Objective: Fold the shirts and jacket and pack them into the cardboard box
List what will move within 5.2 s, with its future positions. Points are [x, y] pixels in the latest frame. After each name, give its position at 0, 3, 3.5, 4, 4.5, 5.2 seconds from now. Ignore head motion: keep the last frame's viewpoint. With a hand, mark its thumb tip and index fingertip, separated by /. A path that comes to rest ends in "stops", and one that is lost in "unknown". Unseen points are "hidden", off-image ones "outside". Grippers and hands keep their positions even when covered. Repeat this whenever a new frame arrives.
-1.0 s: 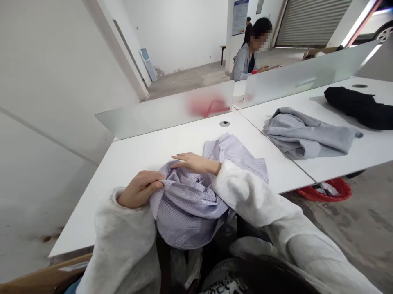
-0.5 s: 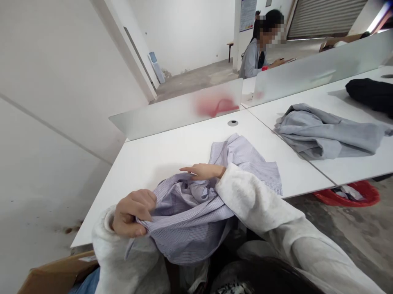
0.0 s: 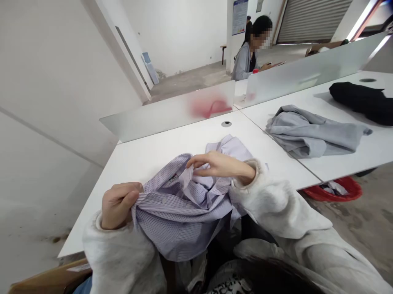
lavender striped shirt: [187, 200] [197, 183] [199, 184] [204, 177] stops
right hand: [194, 171]/[188, 171] [221, 158]/[216, 152] [234, 161]/[225, 157] [238, 140]/[232, 136] [237, 154]/[238, 152] [252, 148]/[253, 137]

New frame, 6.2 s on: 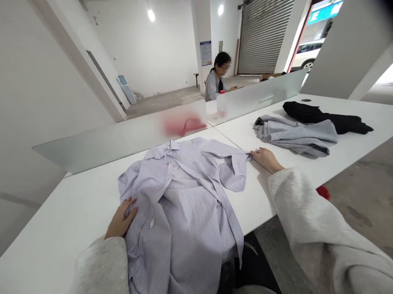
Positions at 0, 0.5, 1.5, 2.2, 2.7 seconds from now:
left hand: [136, 209]/[136, 201] [137, 208]/[137, 200] [138, 208]/[139, 200] [128, 213]/[138, 203] [136, 250]/[142, 234]
right hand: [253, 152]/[255, 154] [234, 172]/[234, 169] [238, 172]/[232, 165] [165, 213]/[156, 201] [167, 205]/[159, 200]

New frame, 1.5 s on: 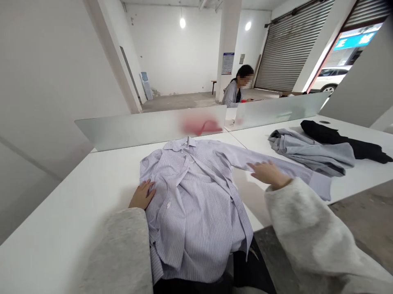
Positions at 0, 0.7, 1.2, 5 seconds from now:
left hand: [154, 189]/[155, 183] [146, 191]/[154, 185] [153, 222]/[157, 211] [92, 270]/[86, 265]
right hand: [252, 174]/[247, 167] [180, 197]/[173, 186] [183, 191]/[175, 186] [192, 181]/[187, 185]

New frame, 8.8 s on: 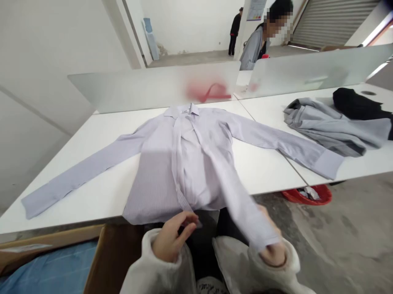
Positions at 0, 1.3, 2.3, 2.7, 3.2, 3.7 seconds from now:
left hand: [192, 223]/[196, 221] [190, 201]/[194, 193] [194, 195]/[194, 184] [194, 194]/[193, 185] [194, 196]/[194, 184] [181, 195]/[180, 185]
right hand: [241, 237]/[233, 238] [243, 200]/[234, 192] [267, 218]/[269, 213] [284, 205]/[278, 197] [294, 146]/[300, 141] unknown

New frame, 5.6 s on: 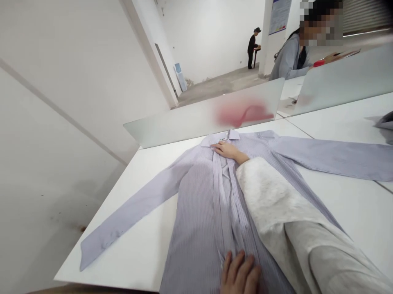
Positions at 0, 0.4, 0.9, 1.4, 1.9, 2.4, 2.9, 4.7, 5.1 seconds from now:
lavender striped shirt: [224, 208] [231, 212] [233, 209] [232, 210] [232, 208] [234, 208] [234, 207] stops
left hand: [245, 278]/[253, 269] [235, 269]/[231, 277] outside [250, 283]/[254, 268] [263, 283]/[253, 248] [252, 263]/[248, 241] [257, 243]/[251, 231] outside outside
right hand: [215, 149]/[214, 147] [220, 150]/[217, 150] [222, 146]/[216, 148] [222, 143]/[221, 143] [226, 143]/[227, 142] [237, 129]/[234, 132] [232, 131]/[234, 134] [223, 147]/[220, 149] [221, 146]/[220, 147]

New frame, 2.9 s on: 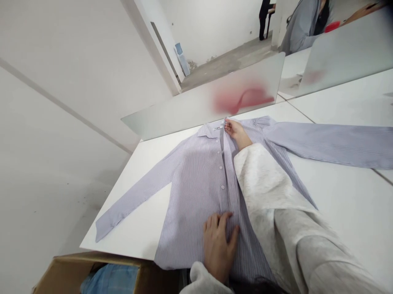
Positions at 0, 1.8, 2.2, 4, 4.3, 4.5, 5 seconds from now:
lavender striped shirt: [224, 194] [226, 194] [225, 194] [230, 193] [219, 196] [216, 199] [220, 197]
left hand: [235, 227]/[231, 216] [237, 279]/outside [237, 278]/[227, 293] unknown
right hand: [225, 120]/[227, 122] [215, 137]/[213, 138] [214, 136]/[213, 137] [218, 132]/[217, 129] [238, 138]/[235, 134] [299, 185]/[291, 182] outside/[334, 279]

